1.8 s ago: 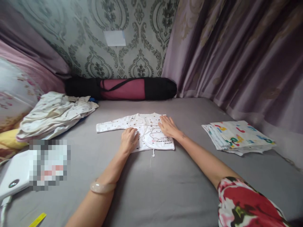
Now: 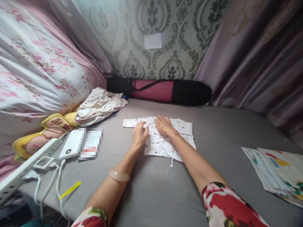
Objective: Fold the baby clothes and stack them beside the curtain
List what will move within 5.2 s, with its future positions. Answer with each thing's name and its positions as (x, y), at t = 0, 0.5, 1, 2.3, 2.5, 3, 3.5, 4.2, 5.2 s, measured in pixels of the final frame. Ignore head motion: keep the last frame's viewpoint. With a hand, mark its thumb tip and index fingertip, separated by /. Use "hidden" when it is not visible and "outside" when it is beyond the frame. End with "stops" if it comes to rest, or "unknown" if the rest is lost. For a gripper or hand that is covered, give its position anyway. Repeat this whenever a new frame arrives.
right hand: (155, 122)/(156, 118) (151, 123)/(151, 120) (146, 125)/(149, 119) (175, 124)/(173, 121) (177, 125)/(178, 119) (164, 127)/(165, 120) (163, 126)/(165, 120) (152, 125)/(153, 118) (156, 121)/(157, 115)

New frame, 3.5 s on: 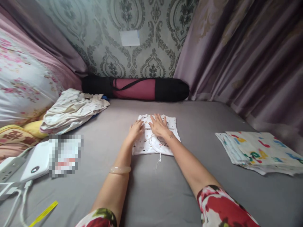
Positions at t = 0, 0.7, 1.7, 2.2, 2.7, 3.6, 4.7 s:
left hand: (142, 127)/(145, 123) (134, 124)/(137, 121) (136, 124)/(139, 119) (143, 128)/(146, 124) (143, 129)/(146, 125) (150, 135)/(153, 132) unknown
right hand: (149, 124)/(151, 118) (138, 124)/(139, 117) (142, 120)/(143, 113) (151, 124)/(152, 117) (166, 121)/(169, 117) (157, 140)/(156, 130) (184, 157)/(175, 156)

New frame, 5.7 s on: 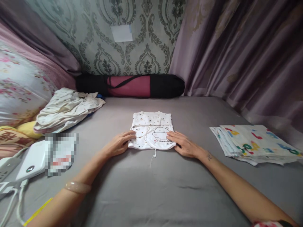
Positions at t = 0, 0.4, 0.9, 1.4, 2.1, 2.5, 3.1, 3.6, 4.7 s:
white dotted baby shirt: (152, 131) (152, 125) (152, 119) stops
left hand: (128, 142)/(137, 138) (130, 131)/(135, 129) (134, 116)/(136, 118) (136, 115)/(137, 116) (134, 116)/(133, 117) (148, 116)/(149, 114) (148, 118)/(148, 114) (144, 120)/(142, 114) (137, 116)/(138, 114)
right hand: (175, 145)/(166, 137) (174, 132)/(167, 127) (171, 115)/(169, 114) (169, 114)/(170, 115) (170, 115)/(171, 115) (154, 116)/(152, 111) (151, 121)/(149, 114) (156, 119)/(156, 112) (164, 118)/(167, 112)

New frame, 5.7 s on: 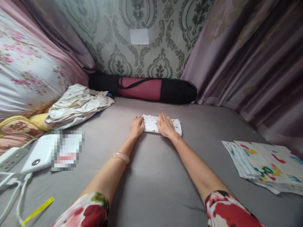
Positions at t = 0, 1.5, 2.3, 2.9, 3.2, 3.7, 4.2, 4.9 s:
left hand: (143, 122)/(145, 118) (134, 115)/(138, 114) (147, 121)/(150, 118) (152, 126)/(152, 121) (152, 126)/(150, 120) (146, 118)/(147, 119) (144, 118)/(146, 116) (144, 113)/(145, 109)
right hand: (158, 122)/(160, 116) (140, 121)/(143, 115) (151, 123)/(152, 117) (164, 126)/(166, 120) (168, 125)/(174, 120) (176, 122)/(174, 123) (177, 122)/(178, 121) (181, 118)/(179, 114)

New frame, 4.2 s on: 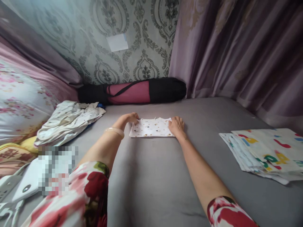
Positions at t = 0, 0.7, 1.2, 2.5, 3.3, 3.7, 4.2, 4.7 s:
white dotted baby shirt: (152, 128) (151, 123) (153, 145) stops
left hand: (137, 123)/(139, 120) (133, 118)/(134, 114) (127, 145)/(135, 143) (150, 143)/(150, 135) (146, 143)/(145, 135) (144, 143)/(143, 135) (139, 142)/(138, 134) (140, 143)/(140, 135)
right hand: (170, 121)/(171, 120) (170, 117)/(169, 113) (181, 146)/(174, 145) (151, 146)/(150, 135) (156, 145)/(156, 134) (157, 144)/(158, 135) (164, 142)/(165, 133) (164, 141)/(165, 132)

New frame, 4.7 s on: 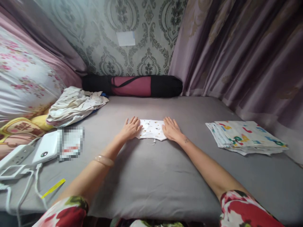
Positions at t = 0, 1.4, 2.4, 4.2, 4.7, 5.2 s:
white dotted baby shirt: (152, 129) (152, 129) (152, 129) (244, 128) (255, 131) (254, 132)
left hand: (143, 126)/(142, 120) (143, 127)/(141, 121) (135, 124)/(132, 120) (229, 117)/(221, 116) (243, 127)/(234, 127) (236, 133)/(229, 131)
right hand: (163, 126)/(163, 120) (155, 127)/(156, 121) (174, 123)/(172, 122) (271, 129)/(272, 129) (288, 127)/(285, 129) unknown

